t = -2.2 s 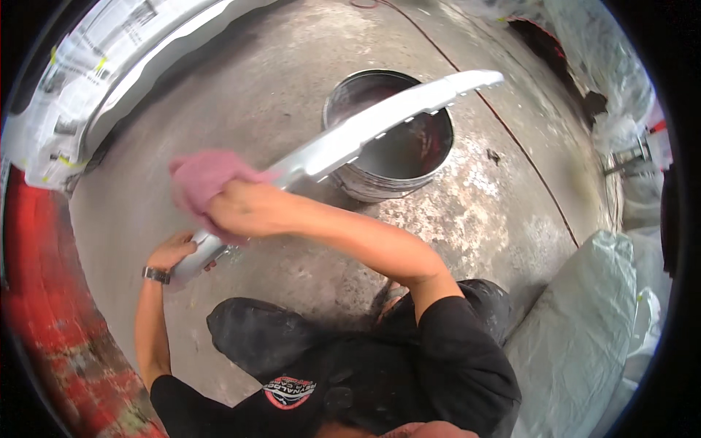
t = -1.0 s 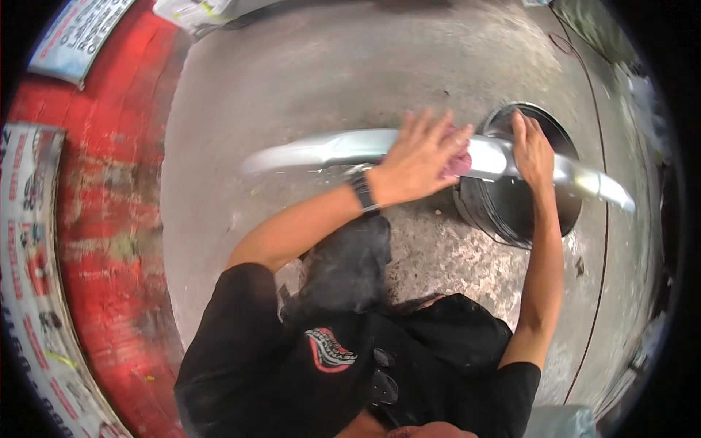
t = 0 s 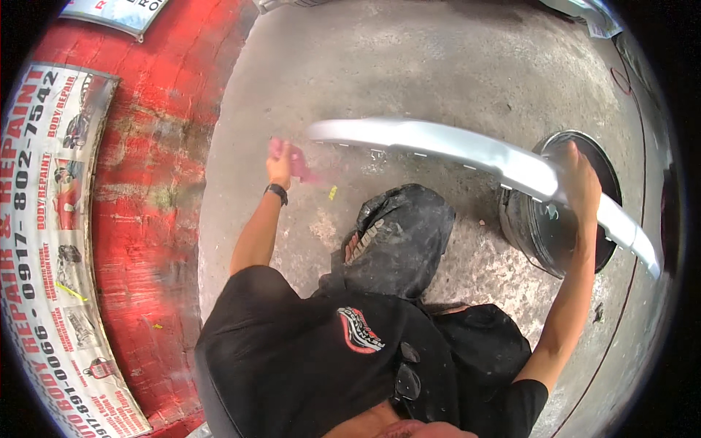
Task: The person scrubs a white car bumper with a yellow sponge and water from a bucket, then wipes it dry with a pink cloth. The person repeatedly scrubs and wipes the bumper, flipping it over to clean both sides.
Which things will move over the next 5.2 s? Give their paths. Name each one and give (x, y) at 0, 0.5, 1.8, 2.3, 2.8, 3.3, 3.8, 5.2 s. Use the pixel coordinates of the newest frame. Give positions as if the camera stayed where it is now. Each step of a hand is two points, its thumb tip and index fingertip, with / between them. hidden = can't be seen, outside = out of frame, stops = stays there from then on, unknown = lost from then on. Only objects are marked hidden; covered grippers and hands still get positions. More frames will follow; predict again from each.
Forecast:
silver-white car bumper trim: (509, 164) (521, 166) (524, 169) (518, 167) (527, 150) (533, 159) (547, 167) (547, 167)
pink cloth: (294, 163) (340, 131) (349, 124) (317, 127) (320, 90) (296, 123) (454, 159) (468, 186)
left hand: (285, 141)/(285, 146) (350, 137)/(337, 116) (358, 138)/(359, 105) (312, 116)/(313, 124) (314, 77)/(314, 87) (276, 114)/(295, 107) (465, 162)/(470, 149) (464, 217)/(467, 219)
right hand: (573, 144)/(574, 155) (570, 146)/(571, 154) (580, 147)/(575, 150) (581, 151)/(578, 156) (584, 139)/(578, 144) (598, 146)/(597, 142) (456, 179)/(464, 163) (477, 224)/(475, 200)

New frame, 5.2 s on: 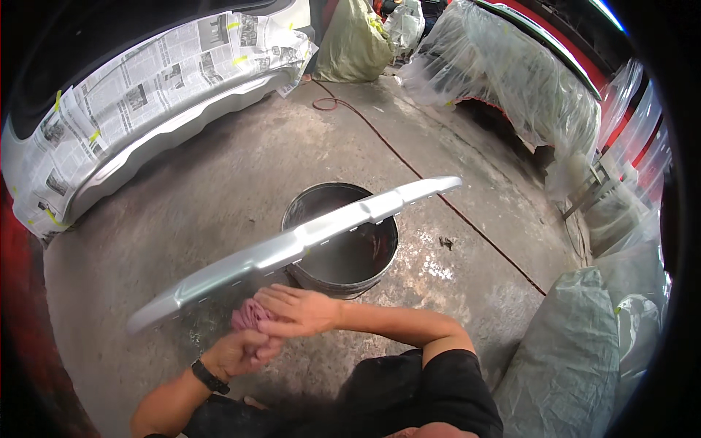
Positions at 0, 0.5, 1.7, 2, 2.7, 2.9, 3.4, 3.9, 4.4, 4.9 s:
silver-white car bumper trim: (298, 240) (298, 240) (298, 240) (298, 240) (298, 240) (298, 240) (298, 240) (298, 240) (298, 240) (241, 261)
pink cloth: (251, 316) hidden (279, 318) (264, 301) (272, 306) (279, 346) (307, 295) (274, 263) (365, 193) (261, 246)
left hand: (267, 336)/(271, 335) (304, 374)/(292, 373) (273, 322)/(275, 301) (275, 317)/(260, 293) (244, 286)/(268, 286) (238, 283)/(267, 280) (283, 329)/(282, 304) (256, 223)/(276, 220) (101, 262)/(105, 261) (108, 320)/(129, 311)
right hand: (284, 328)/(263, 320) (279, 356)/(276, 345) (278, 324)/(275, 318) (270, 320)/(273, 304) (278, 307)/(299, 302) (288, 317)/(312, 308) (330, 227)/(324, 251) (296, 308)/(286, 236) (369, 188)/(368, 170) (262, 254)/(255, 228)

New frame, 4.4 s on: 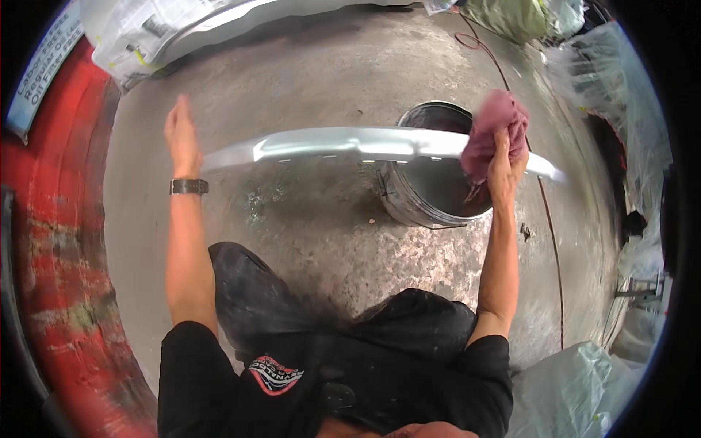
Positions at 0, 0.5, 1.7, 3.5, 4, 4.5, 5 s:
silver-white car bumper trim: (383, 142) (334, 141) (375, 148) (357, 143) (345, 146) (354, 146) (376, 146)
pink cloth: (493, 131) (367, 132) (513, 126) (450, 126) (233, 148) (218, 168) (486, 132)
left hand: (181, 98)/(186, 101) (166, 161)/(193, 157) (168, 168)/(195, 165) (175, 190)/(196, 184) (181, 184)/(195, 174) (166, 200)/(200, 187) (151, 192)/(177, 176)
right hand: (499, 128)/(504, 111) (365, 140)/(367, 112) (517, 114)/(521, 114) (449, 132)/(453, 120) (203, 155)/(222, 154) (230, 176)/(216, 157) (484, 146)/(488, 136)

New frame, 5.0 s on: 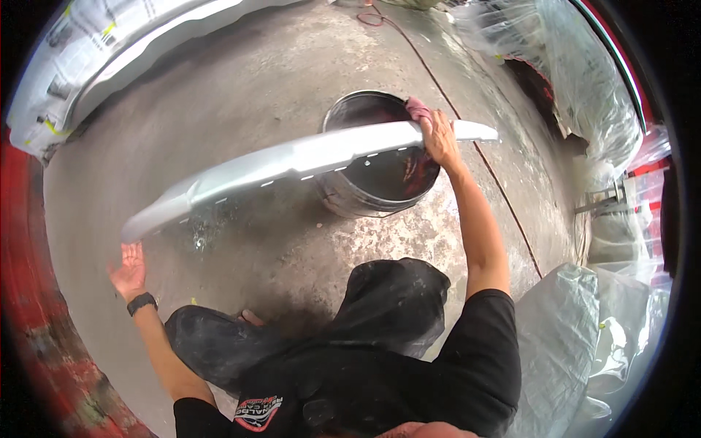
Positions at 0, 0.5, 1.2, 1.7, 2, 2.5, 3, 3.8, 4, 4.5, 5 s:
silver-white car bumper trim: (312, 154) (353, 142) (353, 142) (353, 142) (353, 142) (382, 126) (389, 78) (379, 98) (316, 103) (326, 66) (330, 101)
pink cloth: (417, 111) (506, 136) (426, 64) (453, 68) (517, 103) (512, 93) (438, 88) (499, 118) (497, 120) (467, 80) (479, 90)
left hand: (106, 264)/(124, 239) (108, 282)/(129, 271) (435, 47)/(426, 39) (474, 22)/(456, 7) (387, 145)/(372, 110) (361, 152)/(357, 121) (321, 89)/(358, 55) (106, 167)/(95, 128) (108, 195)/(100, 154) (160, 246)/(146, 210) (179, 283)/(164, 248)
right hand: (419, 125)/(421, 114) (534, 126)/(519, 109) (462, 62)/(439, 56) (510, 72)/(482, 40) (557, 122)/(545, 86) (517, 95)/(514, 85) (399, 97)/(417, 80) (489, 115)/(512, 106) (490, 122)/(505, 114) (441, 85)/(469, 60) (474, 80)/(489, 71)

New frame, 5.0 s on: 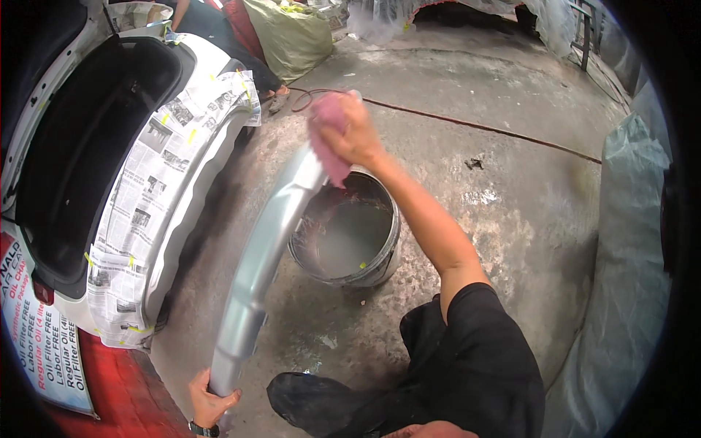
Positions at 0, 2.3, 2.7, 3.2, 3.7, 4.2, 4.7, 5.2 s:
silver-white car bumper trim: (272, 232) (270, 244) (267, 259) (241, 236) (256, 245) (281, 228) (315, 228) (305, 244)
pink cloth: (329, 131) (371, 93) (365, 93) (250, 208) (310, 111) (276, 296) (334, 146) (293, 208)
left hand: (239, 393)/(223, 377) (223, 364)/(203, 356) (226, 372)/(206, 365) (242, 372)/(225, 357) (257, 371)/(237, 353) (275, 281)/(266, 270) (314, 263)/(300, 248) (316, 256)/(292, 229)
right hand: (316, 131)/(319, 109) (354, 85)/(357, 68) (357, 73)/(354, 77) (239, 225)/(234, 206) (300, 128)/(297, 102) (245, 278)/(250, 275) (326, 100)/(318, 125) (282, 168)/(276, 200)

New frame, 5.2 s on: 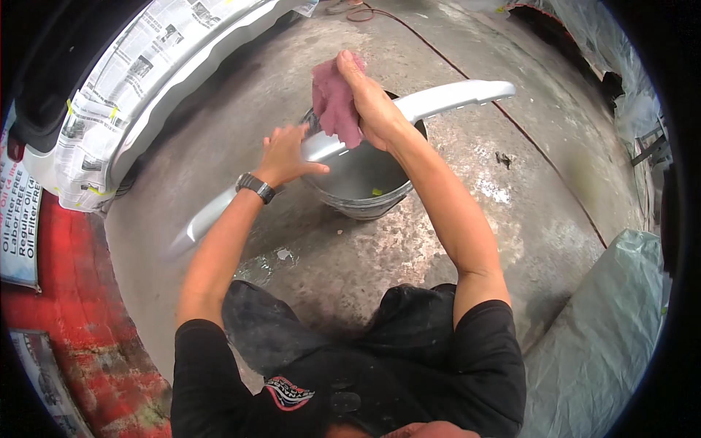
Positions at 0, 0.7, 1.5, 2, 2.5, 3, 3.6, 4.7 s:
silver-white car bumper trim: (323, 146) (346, 139) (324, 144) (333, 141) (326, 145) (320, 149) (320, 171) (315, 177)
pink cloth: (335, 99) (355, 107) (223, 219) (295, 173) (194, 229) (167, 223) (213, 207) (165, 293)
left hand: (324, 164)/(309, 125) (366, 103)/(359, 78) (225, 230)/(216, 198) (301, 189)/(299, 147) (199, 240)/(186, 212) (169, 225)/(168, 228) (217, 207)/(223, 200) (161, 292)/(169, 286)
right hand: (348, 49)/(317, 82) (409, 57)/(396, 64) (383, 87)/(379, 66) (380, 84)/(386, 68) (393, 75)/(409, 65) (402, 85)/(407, 71) (379, 78)/(391, 71) (380, 73)/(392, 65)

